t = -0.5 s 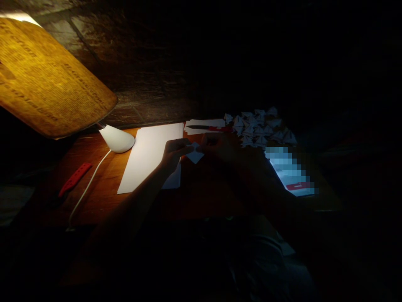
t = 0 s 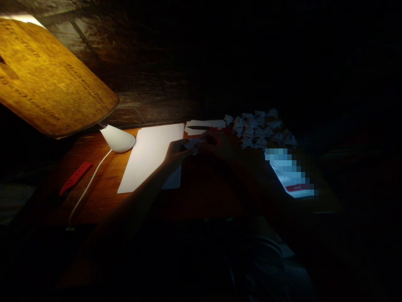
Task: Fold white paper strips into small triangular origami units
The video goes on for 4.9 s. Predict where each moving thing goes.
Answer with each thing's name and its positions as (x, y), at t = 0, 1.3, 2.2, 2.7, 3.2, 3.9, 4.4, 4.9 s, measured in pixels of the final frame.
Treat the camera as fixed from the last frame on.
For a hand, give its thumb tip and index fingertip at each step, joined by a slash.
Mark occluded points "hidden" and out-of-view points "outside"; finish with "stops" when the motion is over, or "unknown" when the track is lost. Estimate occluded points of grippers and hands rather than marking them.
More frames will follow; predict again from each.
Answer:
small folded white paper unit: (193, 146) (196, 154) stops
left hand: (199, 150)/(195, 149) (199, 154)/(196, 143) (197, 156)/(201, 158) (195, 154)/(198, 155) (195, 154)/(201, 154) stops
right hand: (194, 144)/(201, 142) (202, 147)/(200, 146) (205, 150)/(204, 149) (206, 147)/(206, 148) (206, 147)/(206, 148) (204, 150)/(203, 149) (206, 150)/(201, 150) (208, 151)/(204, 152)

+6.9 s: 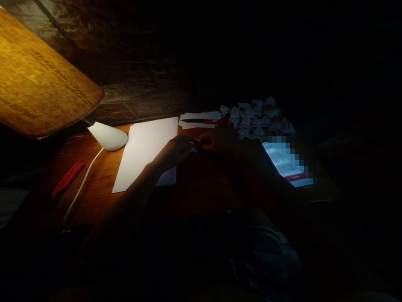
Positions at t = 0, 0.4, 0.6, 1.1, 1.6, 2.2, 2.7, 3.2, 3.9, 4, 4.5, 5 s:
right hand: (203, 147)/(201, 148) (206, 145)/(201, 146) (206, 141)/(197, 141) (211, 147)/(200, 148) (214, 150)/(200, 149) (214, 150)/(199, 151) (210, 149)/(197, 146) (207, 151)/(199, 150) (203, 147)/(198, 146) (204, 147)/(198, 146) (207, 147)/(201, 148) (205, 142)/(201, 143)

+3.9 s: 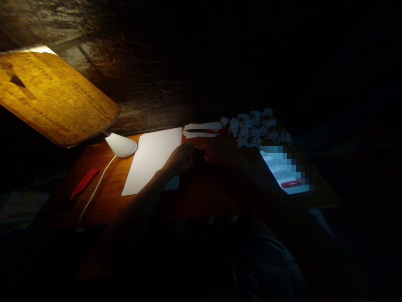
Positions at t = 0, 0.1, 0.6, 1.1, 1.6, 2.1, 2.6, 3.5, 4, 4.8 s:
left hand: (191, 157)/(197, 156) (191, 157)/(196, 157) (193, 155)/(195, 158) (191, 158)/(200, 154) (191, 157)/(202, 156) (191, 158)/(203, 159) (192, 159)/(205, 160) stops

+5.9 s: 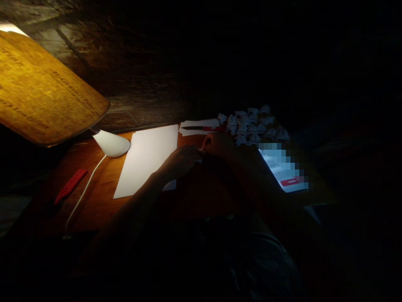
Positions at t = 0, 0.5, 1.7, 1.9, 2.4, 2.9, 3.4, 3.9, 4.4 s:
right hand: (203, 149)/(204, 147) (205, 146)/(204, 145) (203, 147)/(203, 145) (203, 147)/(204, 144) (205, 145)/(202, 144) (208, 150)/(201, 150) (207, 153)/(204, 152) stops

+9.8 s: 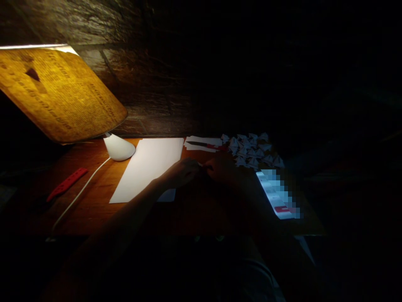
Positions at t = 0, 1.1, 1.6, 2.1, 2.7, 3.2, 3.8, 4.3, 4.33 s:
small folded white paper unit: (201, 166) (200, 166) (201, 167) (200, 169) (195, 170) (189, 164) (192, 160) (193, 158) (193, 157)
left hand: (194, 173)/(199, 176) (194, 173)/(201, 175) (193, 173)/(200, 177) (194, 171)/(200, 175) (194, 172)/(195, 165) (193, 164)/(187, 160) (191, 159)/(185, 160) (192, 161)/(190, 160) (192, 161)/(189, 160)
right hand: (206, 169)/(202, 171) (207, 168)/(201, 168) (211, 168)/(202, 167) (205, 168)/(204, 168) (204, 167)/(202, 165) (196, 162)/(197, 162) (195, 158)/(196, 161) stops

